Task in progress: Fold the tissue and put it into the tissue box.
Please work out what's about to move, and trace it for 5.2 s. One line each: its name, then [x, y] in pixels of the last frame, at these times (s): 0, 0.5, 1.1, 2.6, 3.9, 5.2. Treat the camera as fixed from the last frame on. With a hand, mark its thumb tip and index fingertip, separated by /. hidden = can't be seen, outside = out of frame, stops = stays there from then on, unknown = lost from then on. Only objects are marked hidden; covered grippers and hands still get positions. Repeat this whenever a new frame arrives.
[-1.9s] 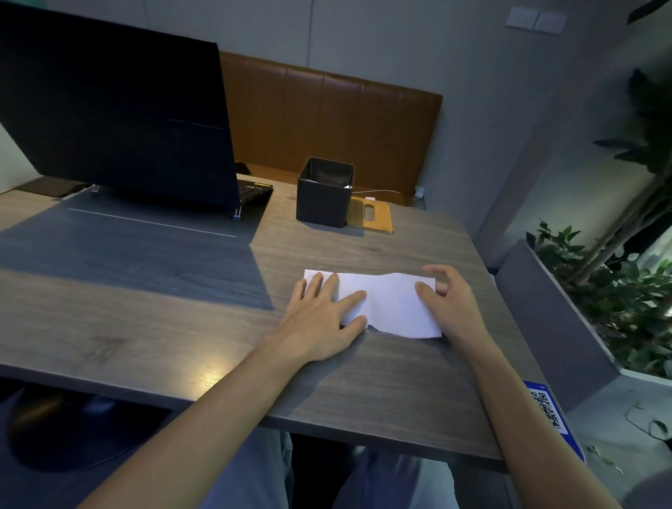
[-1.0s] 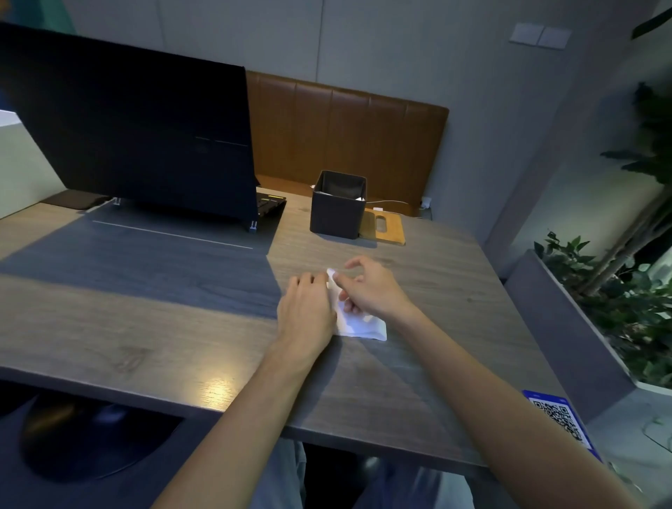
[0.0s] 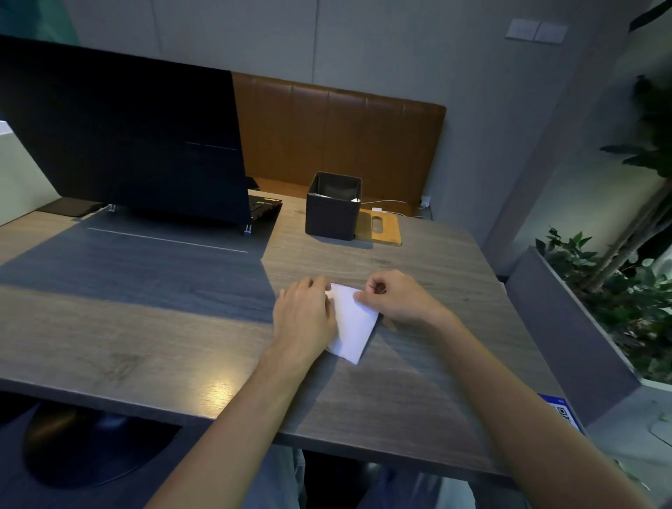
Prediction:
white tissue: [350, 320] [351, 317] [379, 294] [380, 269] [385, 284] [374, 305]
left hand: [327, 293]/[327, 287] [328, 293]/[327, 272] [382, 262]/[375, 247] [372, 233]/[367, 221] [370, 235]/[366, 227] [379, 254]/[383, 258]
right hand: [356, 292]/[366, 300] [368, 296]/[364, 296] [403, 262]/[396, 260] [413, 243]/[414, 234] [401, 250]/[397, 253] [381, 264]/[375, 269]

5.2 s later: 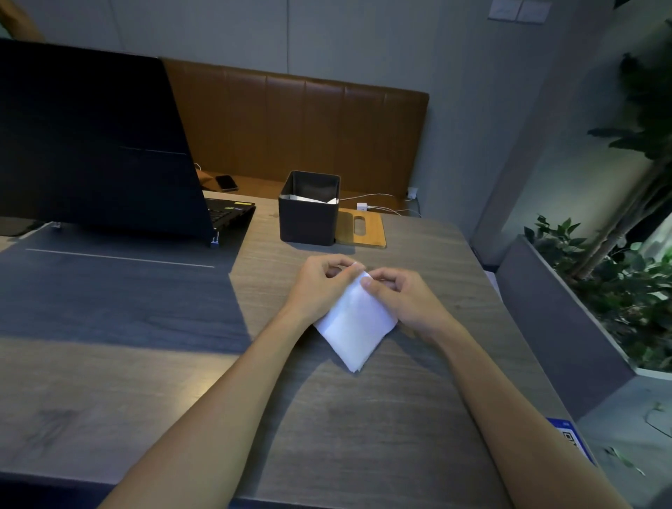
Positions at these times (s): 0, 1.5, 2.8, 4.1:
white tissue: [356, 322] [360, 311] [343, 264] [313, 195]
left hand: [359, 264]/[364, 268] [355, 304]/[340, 273] [324, 253]/[326, 257] [304, 195]/[297, 187]
right hand: [361, 276]/[356, 281] [378, 296]/[386, 282] [367, 267]/[372, 252] [329, 199]/[325, 198]

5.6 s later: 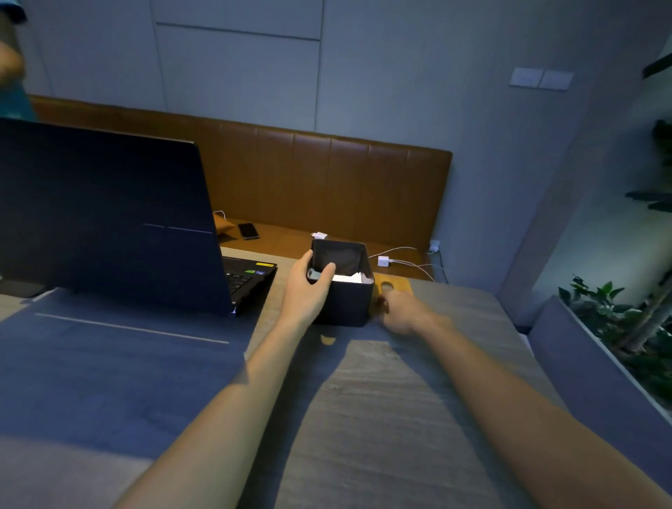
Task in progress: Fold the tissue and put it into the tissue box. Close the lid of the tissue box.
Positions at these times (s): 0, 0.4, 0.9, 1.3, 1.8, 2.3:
wooden tissue box lid: [393, 289] [402, 299] [360, 254] [342, 260] [339, 260] [342, 265]
left hand: [331, 263]/[314, 249] [335, 276]/[311, 259] [332, 280]/[311, 261] [330, 280]/[312, 262] [330, 281]/[313, 260] [329, 284]/[327, 272]
right hand: [376, 318]/[380, 305] [391, 318]/[394, 309] [361, 277]/[357, 251] [341, 285]/[332, 264] [338, 282]/[325, 262] [336, 281]/[326, 272]

